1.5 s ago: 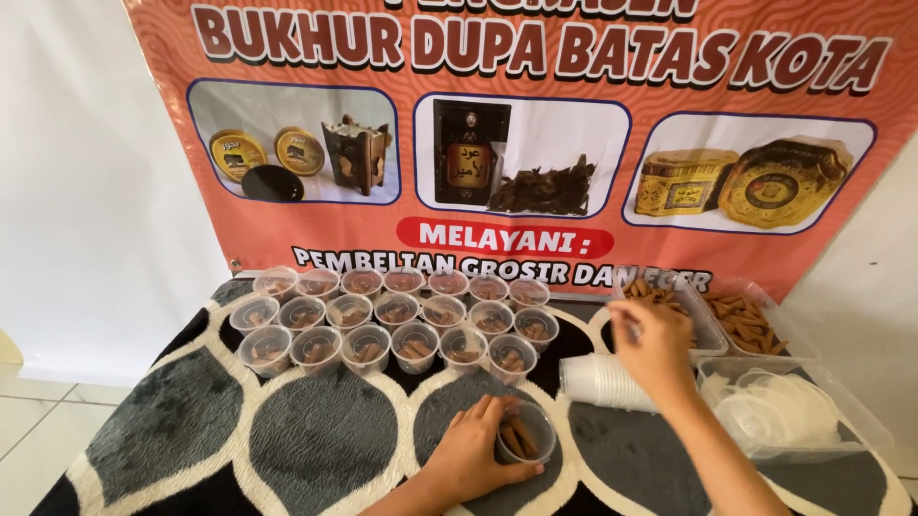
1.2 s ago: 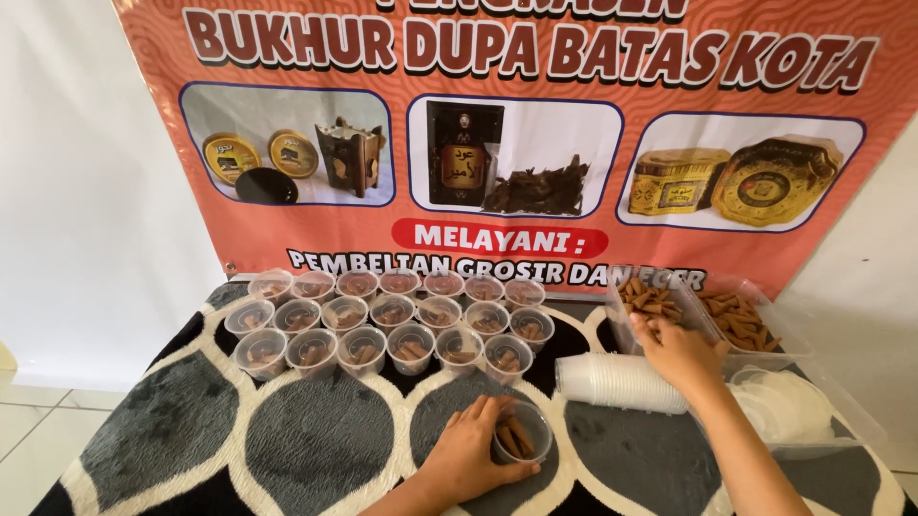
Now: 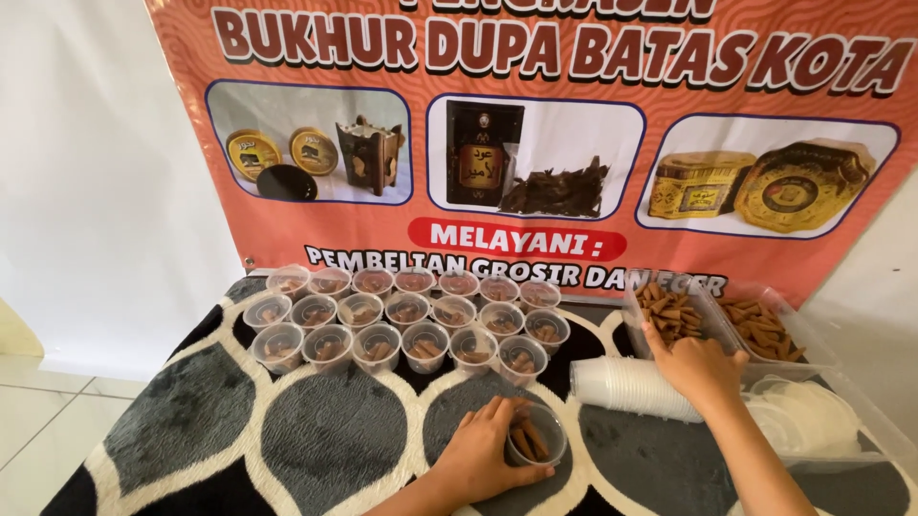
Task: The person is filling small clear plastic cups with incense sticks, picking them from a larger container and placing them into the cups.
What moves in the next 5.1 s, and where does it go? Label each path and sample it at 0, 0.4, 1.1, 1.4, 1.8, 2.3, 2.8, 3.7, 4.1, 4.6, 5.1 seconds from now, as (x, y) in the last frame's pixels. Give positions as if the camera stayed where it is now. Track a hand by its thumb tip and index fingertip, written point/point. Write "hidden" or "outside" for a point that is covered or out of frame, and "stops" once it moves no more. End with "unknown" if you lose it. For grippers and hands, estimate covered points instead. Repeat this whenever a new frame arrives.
clear plastic cup: (534, 434) (535, 437) (534, 437) (532, 438) (532, 439) (534, 437) (537, 446) (537, 454) (537, 443) (537, 431) (536, 427)
left hand: (552, 472)/(530, 405) (552, 472)/(531, 405) (552, 472)/(531, 405) (552, 473)/(532, 408) (548, 470)/(529, 414) (551, 471)/(533, 408) (545, 487)/(540, 417) (546, 490)/(550, 422) (551, 482)/(545, 407) (547, 468)/(537, 392) (548, 463)/(533, 390)
right hand: (644, 326)/(680, 395) (637, 333)/(668, 355) (608, 357)/(610, 353) (573, 472)/(546, 455) (551, 473)/(534, 454) (555, 478)/(536, 459) (624, 326)/(635, 301) (632, 336)/(660, 381) (634, 336)/(649, 364) (633, 336)/(657, 375) (624, 339)/(646, 329)

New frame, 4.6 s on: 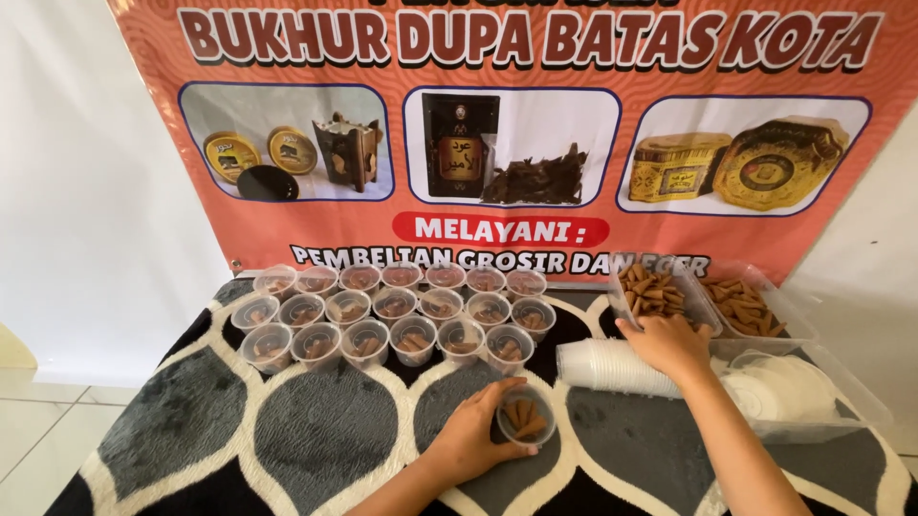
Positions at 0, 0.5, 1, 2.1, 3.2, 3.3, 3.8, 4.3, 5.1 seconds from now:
round clear plastic lid: hidden hidden hidden hidden (743, 386) (756, 393) (766, 382) (771, 365) (527, 404)
right hand: (618, 320)/(643, 357) (610, 323)/(633, 312) (605, 326)/(627, 311) (537, 450)/(528, 421) (760, 384)/(756, 391) (766, 376)/(759, 371) (779, 361)/(772, 365) (798, 358)/(795, 360) (538, 446)/(534, 439)

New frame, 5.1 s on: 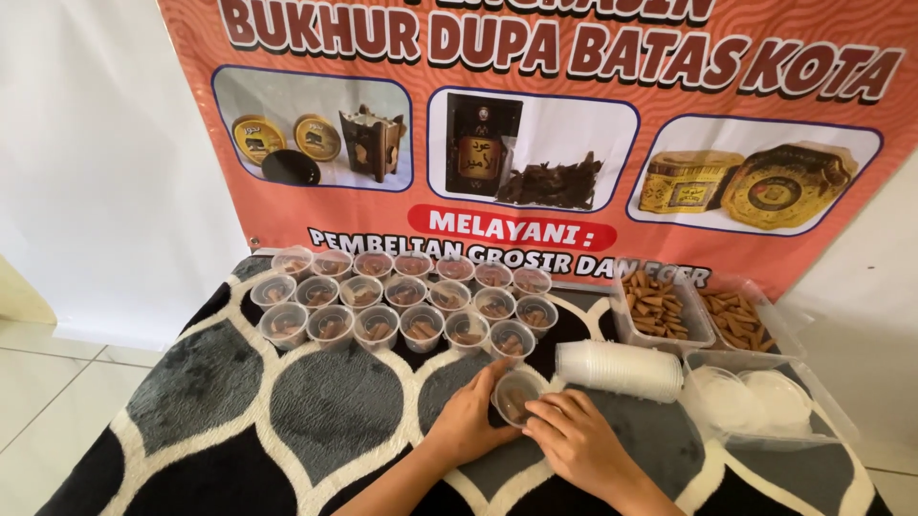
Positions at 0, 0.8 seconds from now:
left hand: (526, 429)/(512, 363) (505, 389)/(510, 359)

